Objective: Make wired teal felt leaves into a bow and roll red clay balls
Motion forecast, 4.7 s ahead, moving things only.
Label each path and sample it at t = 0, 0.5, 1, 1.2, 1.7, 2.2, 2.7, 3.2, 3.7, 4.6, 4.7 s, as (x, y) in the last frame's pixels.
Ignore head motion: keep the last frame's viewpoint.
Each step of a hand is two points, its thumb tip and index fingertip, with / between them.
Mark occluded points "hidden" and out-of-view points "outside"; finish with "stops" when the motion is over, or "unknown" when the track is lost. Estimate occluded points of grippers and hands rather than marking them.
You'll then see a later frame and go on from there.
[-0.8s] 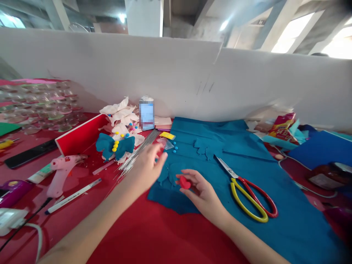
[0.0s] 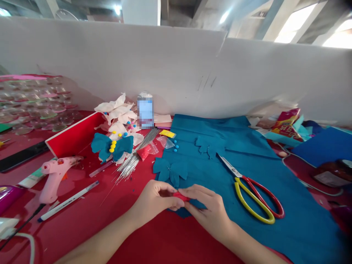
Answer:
lump of red clay: (181, 197) (182, 189) (185, 196) (182, 197) (185, 194) (185, 191) (186, 189) (187, 189) (186, 190) (188, 191) (189, 188)
small red clay ball: hidden hidden hidden hidden hidden (167, 190) (170, 183) (168, 180) (167, 178) (160, 187) (159, 191)
left hand: (186, 201)/(183, 201) (180, 192)/(180, 182) (182, 193)/(182, 194) (182, 196)/(179, 198) (178, 189)/(180, 186) (179, 196)/(174, 194) (176, 185)/(177, 181) (175, 183)/(173, 189) (172, 180)/(170, 177) (160, 192)/(165, 191) (144, 214)/(160, 205)
right hand: (182, 201)/(176, 194) (182, 196)/(177, 185) (180, 202)/(173, 187) (179, 206)/(172, 190) (180, 200)/(174, 183) (181, 194)/(176, 180) (183, 193)/(178, 180) stops

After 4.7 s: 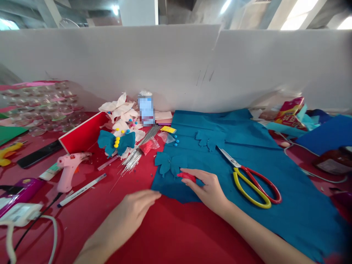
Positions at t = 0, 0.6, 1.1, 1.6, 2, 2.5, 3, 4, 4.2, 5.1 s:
lump of red clay: (187, 177) (186, 178) (187, 176) (187, 176) (187, 176) (184, 181) (182, 184) stops
small red clay ball: (159, 180) (152, 199) (145, 217) (146, 223) (147, 227) (148, 233) (146, 221) hidden hidden hidden
left hand: (146, 200)/(161, 193) (146, 251)/(151, 212) (150, 227)/(160, 200) (168, 240)/(174, 201) (172, 263)/(183, 229) (142, 246)/(153, 222) (148, 224)/(146, 209) (144, 259)/(157, 228) outside/(168, 226) outside/(163, 216)
right hand: (183, 179)/(178, 172) (182, 178)/(178, 171) (183, 176)/(179, 171) (183, 176)/(179, 172) (183, 176)/(179, 172) (180, 182)/(175, 177) (177, 187)/(173, 180) (178, 186)/(170, 180) stops

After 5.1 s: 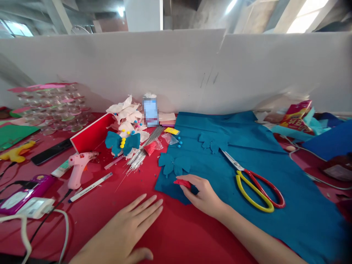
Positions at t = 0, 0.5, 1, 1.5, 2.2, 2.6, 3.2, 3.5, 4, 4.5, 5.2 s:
lump of red clay: (183, 183) (183, 183) (182, 183) (183, 184) (181, 184) (182, 184) (181, 186) (177, 199) (179, 198) (180, 199) (187, 179)
left hand: (153, 262)/(167, 215) (154, 259)/(165, 215) (158, 245)/(168, 207) (155, 250)/(164, 211) (148, 225)/(153, 205) (155, 217)/(155, 213) (158, 218)/(155, 200) (170, 205)/(172, 189) (175, 202)/(177, 194) (171, 197)/(173, 193) (191, 247)/(204, 237)
right hand: (182, 186)/(174, 179) (181, 186)/(174, 180) (180, 186)/(174, 180) (180, 186)/(174, 180) (180, 189)/(173, 179) (180, 189)/(174, 180) (180, 190)/(175, 181) (179, 210)/(172, 192) (178, 207)/(174, 194) (178, 205)/(170, 194) (183, 180)/(180, 174)

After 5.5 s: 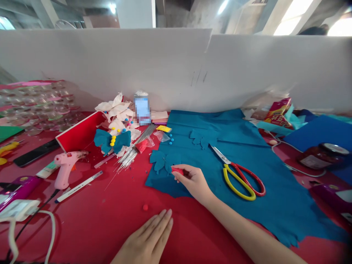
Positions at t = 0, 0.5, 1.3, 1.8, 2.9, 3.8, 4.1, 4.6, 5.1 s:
lump of red clay: (177, 171) (175, 175) (175, 175) (197, 196) (201, 215) stops
left hand: (165, 251)/(171, 225) outside/(172, 226) (175, 262)/(181, 217) (165, 262)/(175, 217) outside/(155, 232) (145, 239)/(152, 222) (142, 242)/(152, 224) (139, 245)/(152, 219) (140, 245)/(154, 223)
right hand: (172, 172)/(170, 169) (169, 176)/(167, 172) (170, 176)/(167, 173) (188, 201)/(185, 187) (199, 216)/(194, 206) stops

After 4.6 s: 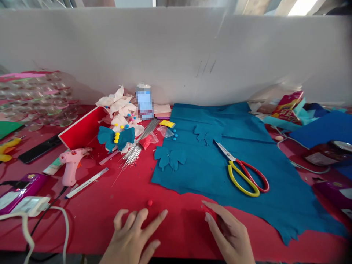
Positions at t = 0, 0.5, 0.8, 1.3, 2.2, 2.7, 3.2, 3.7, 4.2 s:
lump of red clay: (208, 212) (209, 213) (209, 213) (211, 214) (210, 213) (210, 214) (187, 220) (161, 216) (160, 209)
small red clay ball: hidden (159, 222) (154, 213) (156, 205) (155, 206) (154, 206) hidden hidden hidden
left hand: (149, 239)/(160, 215) (150, 239)/(163, 220) (140, 227)/(154, 210) (149, 206)/(155, 200) (149, 208)/(156, 202) (151, 208)/(156, 204) (170, 230)/(172, 203) (158, 211)/(161, 206) (155, 205)/(156, 209)
right hand: (206, 215)/(201, 204) (206, 215)/(200, 203) (207, 215)/(201, 204) (208, 216)/(202, 205) (207, 216)/(202, 204) (207, 216)/(202, 204) (187, 222)/(184, 214) (163, 223)/(157, 209) (158, 211)/(152, 203)

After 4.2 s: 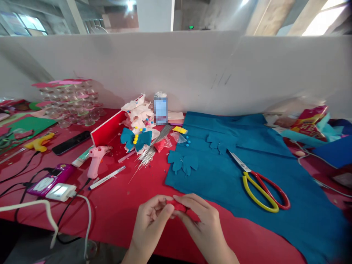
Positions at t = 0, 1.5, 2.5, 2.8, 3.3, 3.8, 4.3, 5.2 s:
lump of red clay: (178, 207) (231, 213) (216, 216) (219, 220) (224, 221) (220, 216) hidden hidden
small red clay ball: hidden hidden hidden hidden hidden (187, 221) (186, 221) (180, 219)
left hand: (173, 202)/(173, 207) (180, 218)/(188, 206) (196, 259)/(194, 219) (201, 253)/(197, 210) (207, 250)/(202, 208) (178, 223)/(186, 202) (182, 218)/(187, 217) (159, 218)/(170, 206)
right hand: (176, 209)/(170, 200) (228, 212)/(228, 205) (218, 219)/(212, 209) (217, 222)/(213, 213) (223, 220)/(219, 213) (223, 220)/(217, 214) (194, 225)/(185, 217) (184, 227)/(179, 213)

